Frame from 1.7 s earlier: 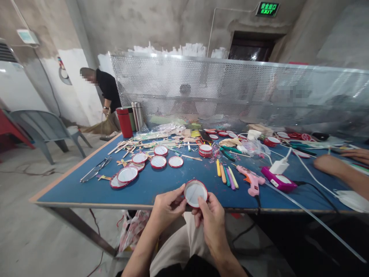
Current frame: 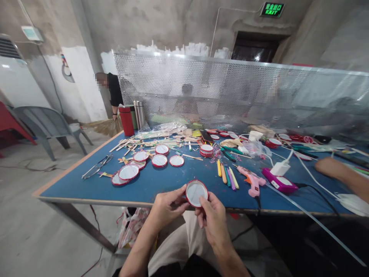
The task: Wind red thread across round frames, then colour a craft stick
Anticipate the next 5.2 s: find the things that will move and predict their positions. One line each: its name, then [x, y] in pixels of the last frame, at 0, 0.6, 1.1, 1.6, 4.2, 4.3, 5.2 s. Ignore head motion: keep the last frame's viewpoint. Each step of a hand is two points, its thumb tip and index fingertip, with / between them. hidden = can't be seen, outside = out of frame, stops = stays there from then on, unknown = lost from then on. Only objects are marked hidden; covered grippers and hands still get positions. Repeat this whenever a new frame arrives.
round white frame with red rim: [196, 193] [196, 193] [195, 193] [189, 197] [184, 196] [184, 196] [181, 199]
left hand: [186, 203]/[189, 185] [183, 201]/[189, 186] [182, 196]/[189, 187] [185, 191]/[188, 182] [180, 183]/[183, 187] stops
right hand: [199, 195]/[198, 198] [199, 194]/[197, 197] [199, 194]/[197, 197] [191, 198]/[190, 201] unknown

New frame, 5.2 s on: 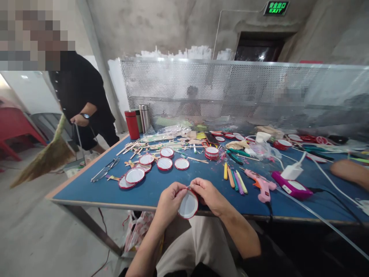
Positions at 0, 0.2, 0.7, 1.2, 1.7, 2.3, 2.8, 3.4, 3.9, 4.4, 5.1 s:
round white frame with red rim: [187, 204] [187, 206] [187, 207] [184, 207] [188, 207] [190, 204] [189, 201] [188, 199] [188, 196] [188, 197] [190, 199]
thin red thread: [189, 188] [190, 189] [189, 190] [186, 188] [190, 184] [196, 194] [187, 210] [187, 207] [186, 205] [186, 203] [189, 208]
left hand: [186, 189]/[188, 192] [188, 190]/[189, 193] [187, 192]/[188, 193] [187, 191]/[187, 193] [188, 192]/[187, 195] [186, 189]/[186, 193] [184, 188]/[185, 191] [182, 187]/[183, 189] [181, 185]/[182, 187] [181, 186]/[183, 188] [183, 187]/[184, 190]
right hand: [187, 186]/[190, 190] [191, 182]/[191, 187] [191, 186]/[192, 190] [185, 187]/[185, 187] [195, 172]/[196, 176] [204, 198]/[200, 202] [193, 214]/[189, 221] [191, 214]/[187, 220] [197, 218]/[195, 222] [188, 210]/[186, 213] [189, 212]/[191, 216]

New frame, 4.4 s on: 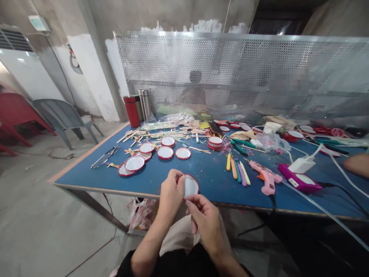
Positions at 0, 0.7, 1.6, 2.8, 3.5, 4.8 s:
round white frame with red rim: [188, 187] [190, 189] [190, 189] [190, 198] [193, 178] [189, 178]
thin red thread: [185, 192] [188, 197] [190, 201] hidden hidden hidden
left hand: [181, 176]/[183, 178] [183, 177]/[184, 179] [184, 177]/[185, 179] [188, 187]/[191, 185] [197, 175]/[192, 167] [190, 169]/[190, 171]
right hand: [187, 199]/[185, 202] [189, 201]/[190, 205] [195, 208]/[191, 209] [198, 190]/[195, 195] [200, 174]/[196, 178] [198, 161]/[199, 158]

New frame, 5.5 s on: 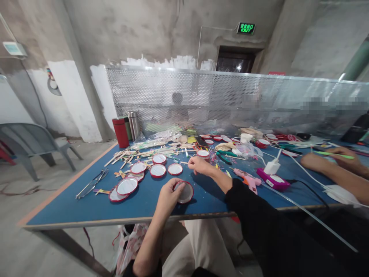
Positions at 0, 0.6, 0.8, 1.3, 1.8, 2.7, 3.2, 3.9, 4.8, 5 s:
thin red thread: hidden hidden hidden [185, 183] [187, 185] [190, 182] [189, 188] [186, 197] stops
right hand: [188, 170]/[189, 166] [181, 167]/[182, 163] [184, 167]/[185, 166] [185, 184]/[186, 185] [186, 186]/[187, 189] [192, 180]/[192, 183] [195, 194]/[192, 201] [192, 205]/[188, 211] [189, 211]/[185, 212] [190, 213]/[185, 212]

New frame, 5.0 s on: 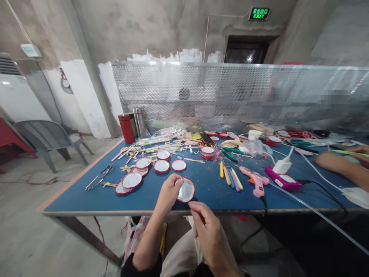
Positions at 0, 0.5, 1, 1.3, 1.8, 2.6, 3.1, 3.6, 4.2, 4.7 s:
thin red thread: [186, 195] [191, 188] [191, 186] [191, 184] [185, 195] hidden hidden hidden hidden hidden
thin red thread: hidden hidden hidden hidden hidden hidden hidden hidden [195, 173] [188, 181]
right hand: [192, 210]/[187, 208] [200, 195]/[195, 193] [192, 188]/[190, 193] [194, 188]/[192, 189] [188, 203]/[186, 206] [196, 204]/[193, 204] [206, 172]/[208, 173] unknown

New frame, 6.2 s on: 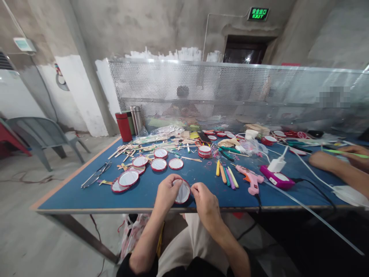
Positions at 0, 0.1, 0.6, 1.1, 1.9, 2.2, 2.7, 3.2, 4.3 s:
round white frame with red rim: [181, 191] [181, 191] [181, 189] [179, 190] [177, 187] [179, 190] [185, 183] [185, 183] [184, 189]
thin red thread: [187, 184] [187, 184] [187, 184] [183, 193] hidden hidden hidden hidden hidden
left hand: [181, 180]/[182, 181] [180, 181]/[182, 181] [178, 179]/[180, 180] [177, 179]/[179, 179] [175, 176]/[175, 176] [180, 181]/[181, 181] [183, 182]/[180, 175] [178, 180]/[176, 174] [177, 183]/[179, 180]
right hand: [194, 188]/[191, 191] [195, 187]/[191, 190] [195, 189]/[192, 191] [191, 198]/[187, 202] [197, 193]/[195, 199] [188, 187]/[185, 189] [193, 182]/[194, 187] [193, 184]/[194, 189] [190, 191]/[192, 197]

